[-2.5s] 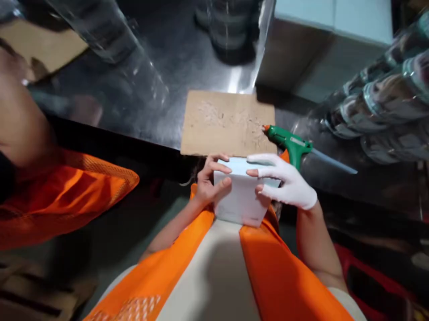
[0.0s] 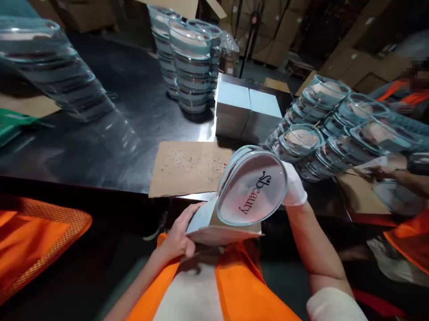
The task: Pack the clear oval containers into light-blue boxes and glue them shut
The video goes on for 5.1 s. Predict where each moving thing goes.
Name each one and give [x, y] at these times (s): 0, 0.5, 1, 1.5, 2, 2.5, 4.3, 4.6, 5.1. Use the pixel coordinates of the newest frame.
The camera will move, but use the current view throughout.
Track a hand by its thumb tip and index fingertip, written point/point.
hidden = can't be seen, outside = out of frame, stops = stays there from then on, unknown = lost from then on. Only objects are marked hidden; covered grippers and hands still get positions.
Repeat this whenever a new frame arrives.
light-blue box: [218, 227] [221, 211] [212, 211] [216, 218] [210, 231] [205, 216] [208, 216] [205, 218] [211, 220]
clear oval container: [252, 185] [215, 207] [212, 202] hidden hidden hidden hidden hidden hidden
green hot glue gun: [245, 173] [245, 173] [245, 173] [245, 173] [245, 173] [245, 173] hidden [254, 179] [250, 183]
left hand: [202, 241]/[201, 204] [195, 228]/[188, 198] [184, 221]/[186, 200] [208, 231]/[204, 220] [212, 242]/[211, 219] [196, 222]/[196, 213] [199, 212]/[196, 207] [194, 212]/[191, 208] [195, 216]/[195, 211]

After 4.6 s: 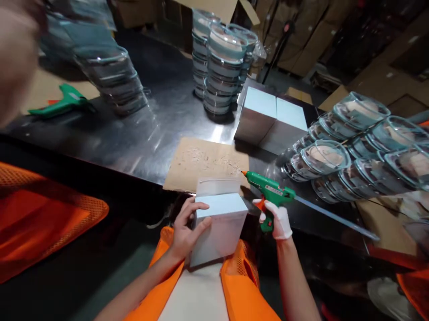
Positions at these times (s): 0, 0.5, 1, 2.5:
light-blue box: [217, 225] [223, 228] [215, 230] [305, 111]
left hand: [209, 217]/[205, 211] [211, 222]/[209, 215] [206, 218]/[206, 216] [309, 88]/[301, 80]
right hand: [263, 200]/[256, 206] [257, 195]/[257, 188] [232, 231]/[227, 217] [330, 253]/[317, 244]

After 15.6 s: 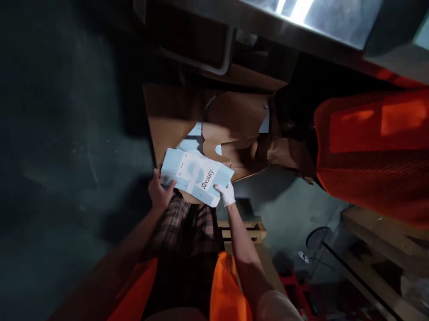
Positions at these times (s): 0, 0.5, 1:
stack of flat light-blue box blanks: [196, 176] outside outside
left hand: [176, 179]/[159, 168] [220, 299]/[227, 295] outside
right hand: [214, 182]/[219, 178] outside outside

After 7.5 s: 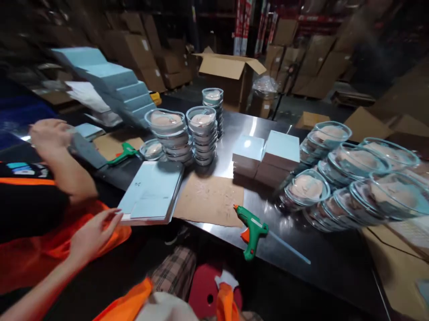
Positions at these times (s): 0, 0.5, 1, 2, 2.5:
light-blue box blank: [151, 189] [162, 215] [175, 246] [200, 251] [200, 256]

